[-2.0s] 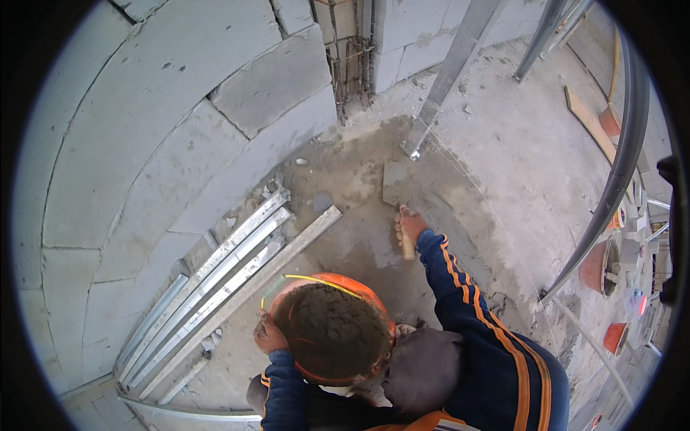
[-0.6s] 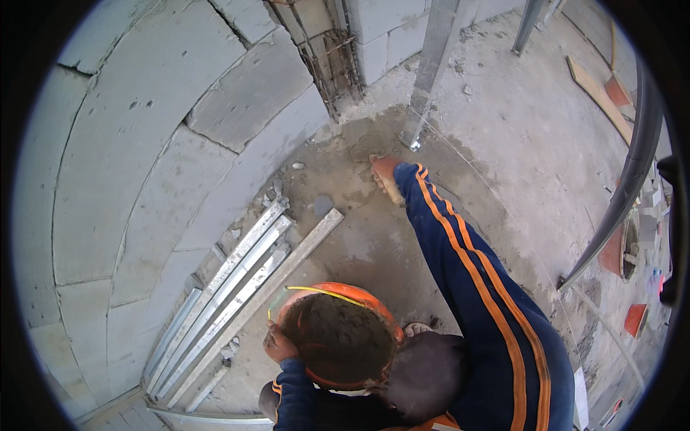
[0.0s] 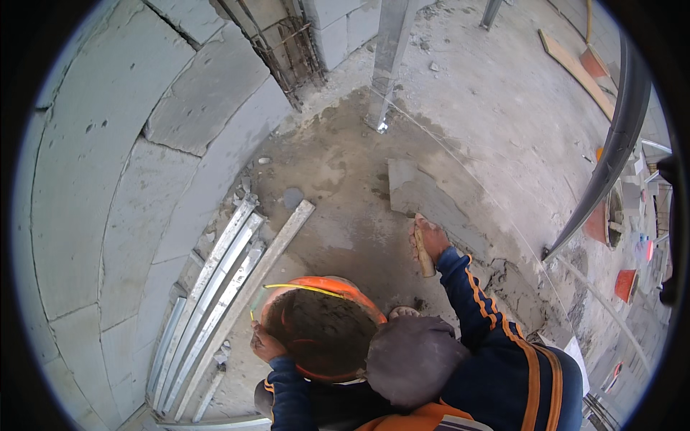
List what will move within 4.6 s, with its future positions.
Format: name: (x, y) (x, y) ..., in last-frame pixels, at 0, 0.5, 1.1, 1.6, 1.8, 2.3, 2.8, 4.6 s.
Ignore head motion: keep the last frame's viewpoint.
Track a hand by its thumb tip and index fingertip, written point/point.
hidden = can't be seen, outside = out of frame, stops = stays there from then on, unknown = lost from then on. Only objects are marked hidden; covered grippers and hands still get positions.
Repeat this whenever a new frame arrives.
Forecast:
orange mortar bucket with yellow handle: (321, 329) (321, 326) (320, 327) (318, 328) (316, 327) (300, 317) (299, 306) (382, 319)
trowel with wooden handle: (410, 201) (334, 166) (323, 144) (332, 150) (350, 178) (477, 269) (476, 296) (393, 332)
left hand: (253, 322)/(261, 323) (251, 321)/(261, 322) (252, 322)/(267, 326) (253, 323)/(263, 326) (252, 322)/(259, 323) (254, 316)/(241, 315) (257, 307)/(233, 298) (339, 284)/(339, 283)
right hand: (417, 215)/(412, 234) (338, 171)/(337, 189) (327, 148)/(332, 165) (328, 152)/(330, 165) (349, 184)/(355, 195) (463, 283)/(460, 292) (468, 305)/(458, 320) (408, 352)/(408, 349)

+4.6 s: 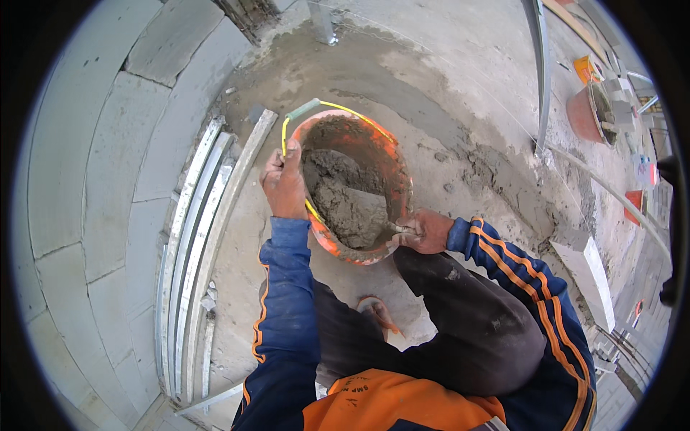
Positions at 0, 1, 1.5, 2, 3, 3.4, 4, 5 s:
orange mortar bucket with yellow handle: (348, 185) (359, 182) (352, 183) (354, 182) (351, 186) (338, 177) (333, 179) (321, 185)
trowel with wooden handle: (372, 217) (463, 163) (484, 182) (486, 179) (369, 221) (376, 189) (445, 105) (469, 165)
left hand: (291, 142)/(295, 150) (249, 160)/(266, 155) (247, 163)/(263, 156) (245, 163)/(262, 157) (325, 144)/(319, 169) (255, 158)/(267, 152) (243, 167)/(256, 160) (234, 176)/(249, 167)
right hand: (394, 239)/(395, 239) (449, 182)/(452, 186) (471, 185)/(462, 193) (470, 190)/(471, 199) (394, 233)/(400, 232) (417, 211)/(418, 216) (436, 142)/(439, 138) (446, 184)/(450, 183)

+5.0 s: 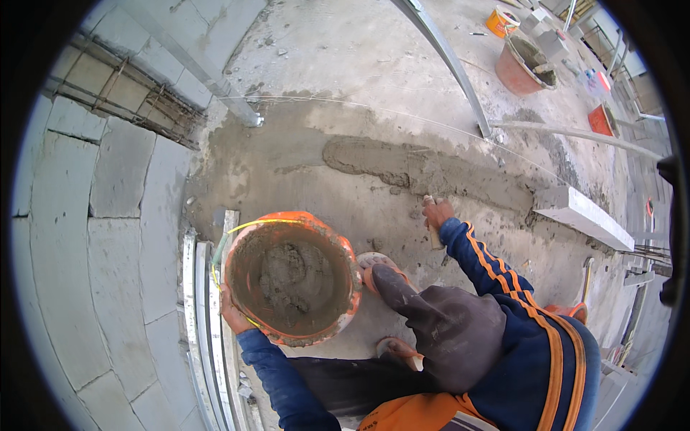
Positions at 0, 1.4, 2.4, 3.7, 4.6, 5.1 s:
orange mortar bucket with yellow handle: (290, 278) (296, 274) (296, 272) (303, 293) stops
trowel with wooden handle: (426, 187) (347, 163) (503, 202) (329, 290) stops
left hand: (221, 287)/(230, 274) (225, 277)/(233, 266) (222, 272)/(235, 260) (389, 427)/(381, 403) (611, 371)/(603, 353) (612, 377)/(606, 367)
right hand: (414, 212)/(418, 209) (352, 194)/(359, 193) (495, 225)/(496, 230) outside outside outside

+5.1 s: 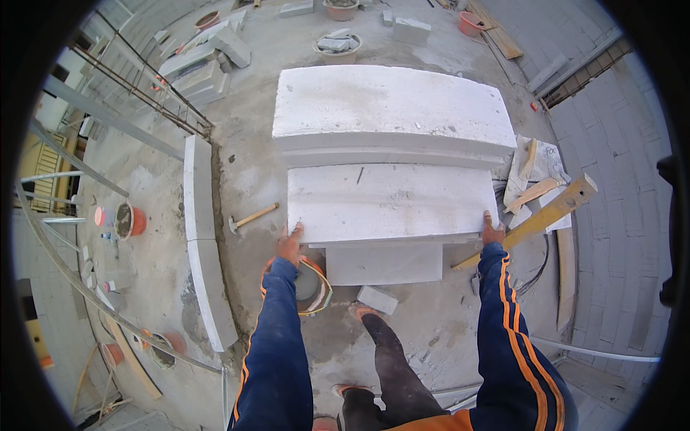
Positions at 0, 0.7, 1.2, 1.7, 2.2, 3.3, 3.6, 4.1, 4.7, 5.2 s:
white aerated concrete block: (390, 204) (349, 220) (344, 285) outside (231, 426) (239, 391) (239, 394) (243, 396) (251, 378) (228, 382)
left hand: (296, 222)/(294, 220) (296, 207)/(278, 217) (321, 377)/(315, 369) (290, 429)/(256, 412) outside (264, 413)/(248, 413) (262, 413)/(246, 412) (258, 419)/(253, 428) (261, 421)/(263, 425) (243, 382)/(220, 376)
right hand: (485, 210)/(495, 220) (451, 215)/(435, 164) (445, 299)/(445, 242) outside/(275, 410) (244, 411)/(232, 414) (245, 376)/(233, 383) (244, 375)/(232, 381) (241, 371)/(231, 377) (247, 376)/(244, 376) (316, 334)/(319, 323)

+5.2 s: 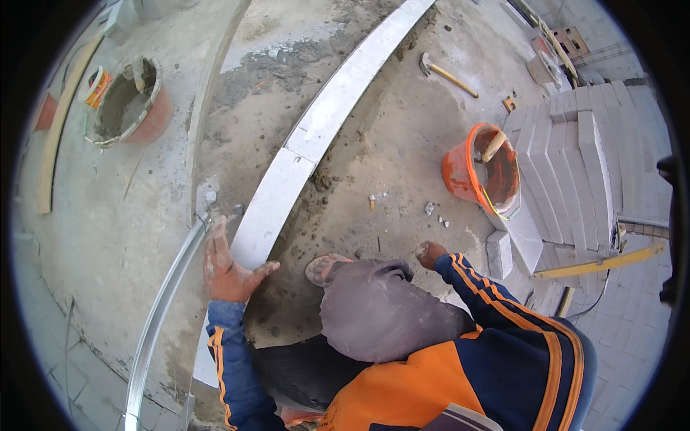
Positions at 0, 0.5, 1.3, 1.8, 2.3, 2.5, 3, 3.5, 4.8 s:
white aerated concrete block: (251, 246) (260, 231) (257, 242) (249, 260) (252, 259) (249, 257) (250, 258) (234, 286) (233, 288)
claw hammer with wooden handle: (447, 74) (447, 74) (443, 73) (437, 73) (314, 64) (241, 120) (245, 176) (231, 173) (228, 304)
left hand: (278, 267)/(222, 220) (285, 237)/(254, 198) (289, 245)/(259, 201) (295, 246)/(258, 201) (276, 285)/(239, 243) (275, 283)/(240, 239) (276, 279)/(242, 241) (228, 292)/(177, 289) (208, 356)/(216, 366)
right hand: (417, 255)/(422, 243) (432, 109)/(436, 98) (446, 77)/(447, 71) (448, 77)/(449, 72) (337, 61)/(317, 55) (257, 113)/(248, 115) (259, 166)/(252, 168) (261, 147)/(232, 152) (257, 275)/(242, 295)

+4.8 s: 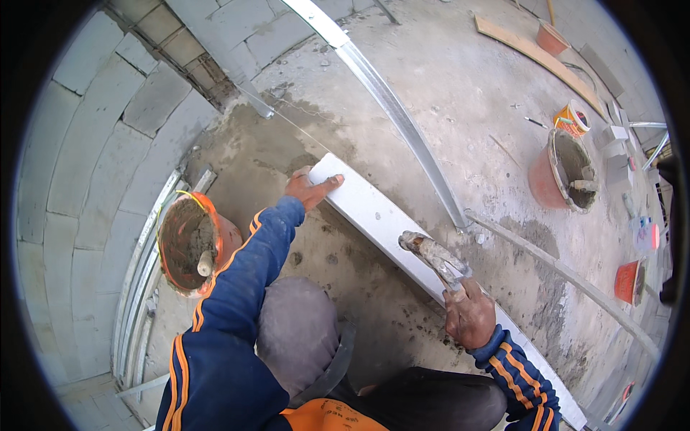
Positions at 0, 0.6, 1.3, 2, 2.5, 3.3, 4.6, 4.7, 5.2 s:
white aerated concrete block: (397, 235) (400, 239) (416, 259) (416, 259) (416, 259) (410, 243) (399, 234) (403, 238) (437, 271)
claw hammer with wooden handle: (443, 269) (449, 279) (499, 363) (512, 363) (527, 350) (484, 263) (409, 227) (418, 230) (484, 325)
left hand: (341, 180)/(311, 173) (340, 175)/(318, 173) (433, 304)/(464, 297) (433, 302)/(465, 296) (401, 228)/(377, 185) (349, 176)/(321, 167) (349, 179)/(319, 170) (348, 179)/(317, 169) (435, 284)/(455, 258)
right hand: (451, 301)/(444, 284) (455, 314)/(450, 286) (486, 381)/(502, 358) (498, 379)/(509, 366) (499, 363)/(515, 349) (459, 304)/(469, 308) (414, 263)/(431, 265) (415, 267)/(433, 269) (470, 356)/(479, 360)

